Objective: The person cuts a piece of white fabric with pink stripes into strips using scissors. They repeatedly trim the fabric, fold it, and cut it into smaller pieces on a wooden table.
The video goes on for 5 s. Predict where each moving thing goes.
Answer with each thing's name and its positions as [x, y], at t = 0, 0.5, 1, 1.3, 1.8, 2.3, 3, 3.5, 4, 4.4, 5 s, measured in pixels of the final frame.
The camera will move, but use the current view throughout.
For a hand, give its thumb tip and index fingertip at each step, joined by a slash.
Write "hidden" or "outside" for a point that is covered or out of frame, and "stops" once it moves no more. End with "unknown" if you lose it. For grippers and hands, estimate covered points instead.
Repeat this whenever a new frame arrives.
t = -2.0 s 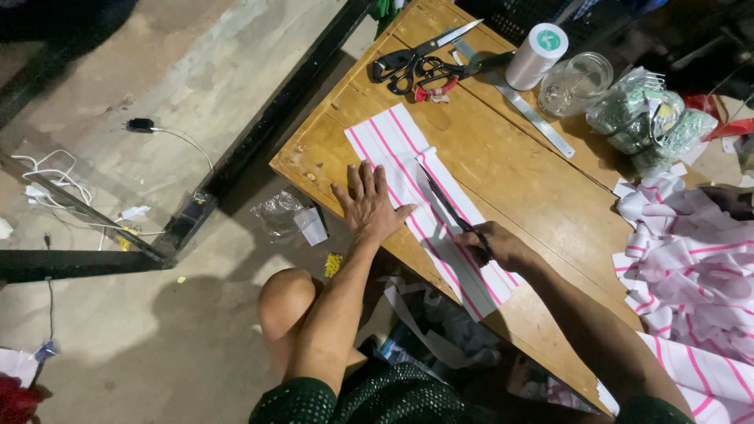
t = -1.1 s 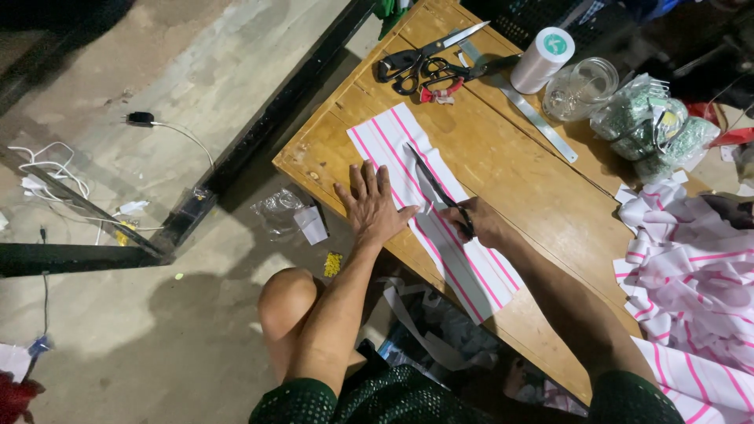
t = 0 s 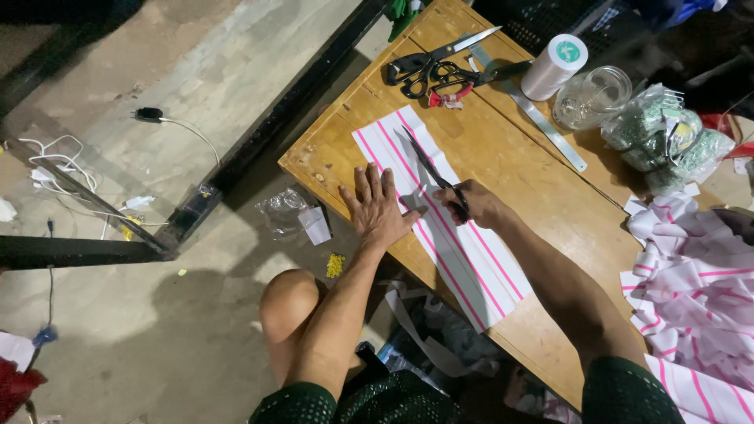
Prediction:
black tailor's scissors: [437, 177] [434, 172] [429, 167] [426, 162] [423, 154] [494, 220] [652, 311] [649, 324] [556, 317] [556, 312] [557, 309]
left hand: [417, 215]/[387, 172] [417, 213]/[386, 171] [417, 212]/[387, 171] [416, 212]/[386, 171] [417, 211]/[386, 170] [417, 211]/[387, 172] [463, 192]/[458, 190] [558, 248]/[560, 218] [447, 198]/[424, 164] stops
right hand: [434, 195]/[446, 207] [430, 190]/[442, 201] [425, 183]/[435, 194] [425, 178]/[434, 190] [419, 169]/[429, 180] [491, 249]/[509, 262] [619, 344]/[624, 361] [620, 348]/[622, 370] [548, 352]/[556, 363] [547, 347]/[557, 357] [549, 344]/[559, 354]

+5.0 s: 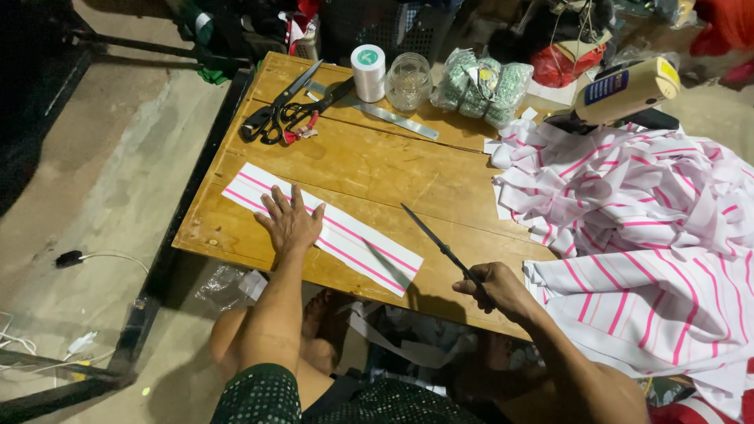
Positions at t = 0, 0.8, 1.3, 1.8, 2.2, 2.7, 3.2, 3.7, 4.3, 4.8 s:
black tailor's scissors: [449, 254] [438, 257] [436, 259] [438, 266] [436, 268] [444, 276] [474, 312] [451, 296] stops
left hand: [321, 205]/[294, 186] [321, 203]/[295, 185] [320, 202]/[295, 185] [318, 203]/[294, 186] [319, 203]/[294, 185] [376, 256]/[374, 249] [405, 284]/[400, 284] stops
right hand: [453, 287]/[469, 292] [442, 292]/[460, 295] [443, 295]/[459, 297] [446, 302]/[462, 305] [443, 304]/[460, 307] [456, 302]/[471, 308] [489, 343]/[508, 344] [461, 325]/[477, 327] [456, 322]/[473, 329] [467, 319]/[483, 330]

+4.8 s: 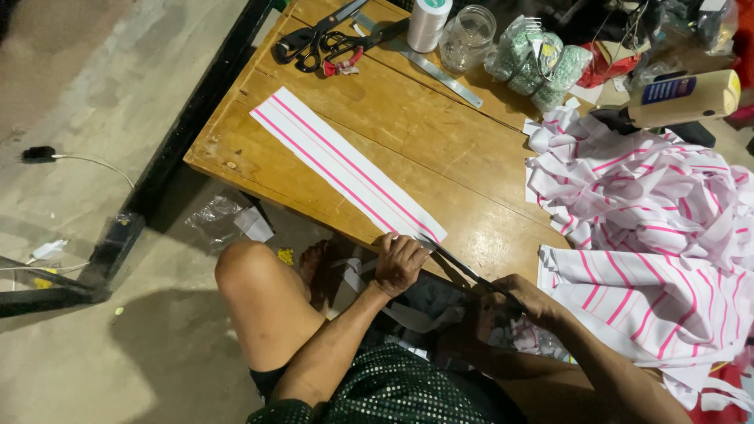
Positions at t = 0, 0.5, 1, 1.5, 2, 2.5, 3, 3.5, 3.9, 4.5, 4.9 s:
black tailor's scissors: [471, 273] [455, 263] [450, 258] [446, 259] [436, 251] [423, 245] [418, 239] [406, 227] [396, 218] [386, 210] [382, 204]
left hand: [430, 253]/[425, 255] [432, 256]/[425, 258] [431, 258]/[426, 261] [406, 240]/[362, 209] [407, 254]/[361, 211] [407, 255]/[361, 212] [407, 255]/[360, 211] [402, 258]/[360, 211] stops
right hand: [486, 297]/[497, 309] [462, 292]/[478, 299] [461, 285]/[475, 293] [459, 286]/[473, 295] [446, 278]/[462, 287] [429, 272]/[445, 284] [424, 263]/[439, 272] [410, 253]/[428, 261] [394, 243]/[416, 250] [389, 231]/[408, 239] [384, 221]/[402, 229]

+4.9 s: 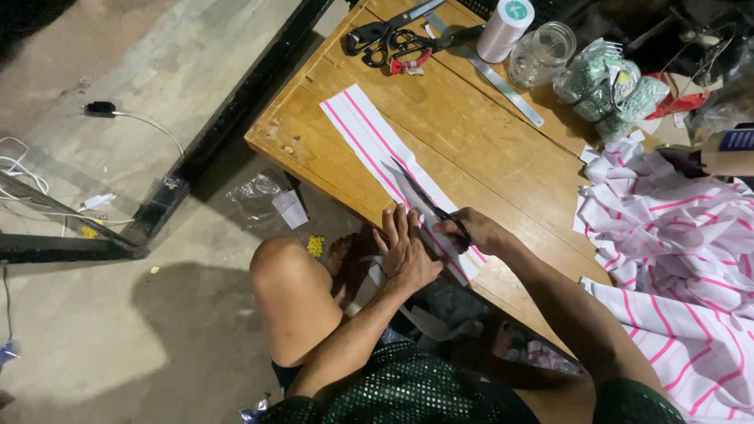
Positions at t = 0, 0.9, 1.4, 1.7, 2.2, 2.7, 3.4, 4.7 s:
black tailor's scissors: [434, 207] [428, 204] [433, 207] [430, 200] [425, 194] [414, 183] [405, 175] [387, 151]
left hand: [440, 263]/[412, 211] [359, 155]/[336, 113] [383, 167]/[346, 125] [384, 171]/[346, 125] [383, 171]/[345, 125] [382, 168]/[341, 123] [382, 169]/[341, 123] [366, 171]/[340, 120]
right hand: [433, 225]/[449, 235] [428, 228]/[442, 237] [430, 231]/[446, 243] [424, 221]/[442, 236] [424, 213]/[440, 227] [410, 202]/[428, 215] [405, 196]/[422, 206] [387, 171]/[398, 182]

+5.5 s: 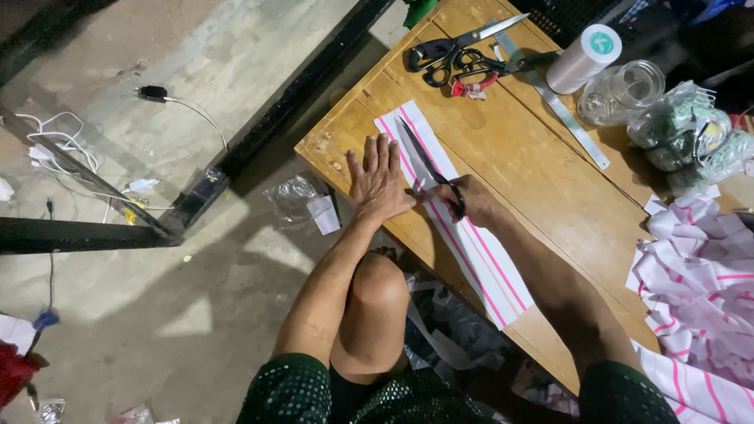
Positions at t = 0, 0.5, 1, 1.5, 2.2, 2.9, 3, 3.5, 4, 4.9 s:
black tailor's scissors: [434, 171] [430, 164] [428, 158] [533, 255] [623, 341] outside outside [641, 340] [612, 321] [616, 344]
long pink-striped white fabric strip: [454, 214] [454, 214] [454, 214] [454, 214] [489, 232] [616, 265] [683, 253] hidden hidden hidden
large pink-striped white fabric piece: [702, 387] [702, 387] [702, 387] [702, 387] [702, 387] [702, 387] [702, 387] [702, 387] [702, 387] [706, 405]
left hand: [411, 201]/[393, 141] [418, 201]/[393, 142] [418, 200]/[394, 141] [430, 199]/[409, 143] [486, 264]/[501, 218] [645, 259]/[640, 248] [709, 241]/[707, 232] [549, 267]/[559, 249] [589, 288]/[596, 285] [615, 389]/[612, 389]
right hand: [429, 192]/[443, 205] [427, 184]/[438, 197] [425, 176]/[437, 190] [532, 287]/[539, 296] [587, 360]/[586, 356] [662, 379]/[659, 398] [664, 377]/[660, 394] [580, 354]/[589, 352] [556, 344]/[576, 333] [725, 411]/[726, 412]

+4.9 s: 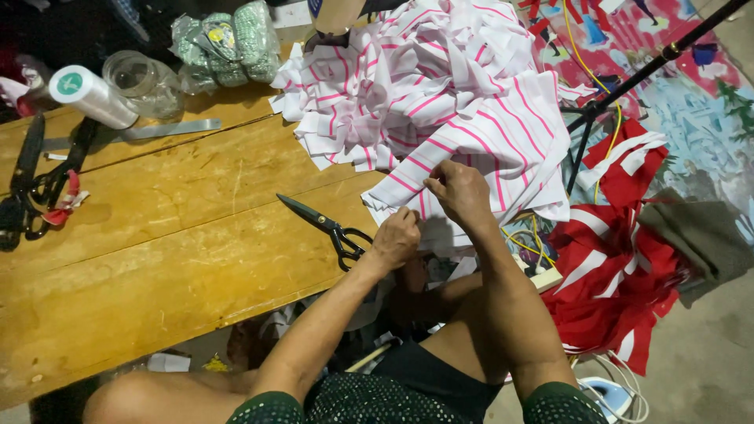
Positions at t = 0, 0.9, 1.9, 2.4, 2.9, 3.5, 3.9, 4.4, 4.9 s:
large pink-striped white fabric piece: [483, 155] [480, 159] [358, 156] [224, 182] [96, 139] [211, 193] [248, 202] [265, 234] [264, 245]
left hand: [414, 231]/[414, 232] [375, 176]/[377, 175] [172, 188]/[154, 165] outside outside [260, 254]/[245, 241] [237, 277]/[235, 276] [196, 272]/[192, 269] [181, 265]/[159, 243]
right hand: [428, 182]/[434, 179] [401, 186]/[404, 178] [399, 124]/[409, 124] [328, 160]/[337, 159] [272, 23]/[261, 11] [274, 259]/[259, 237] [300, 249]/[295, 239] [287, 287]/[279, 266] [294, 281]/[280, 257]

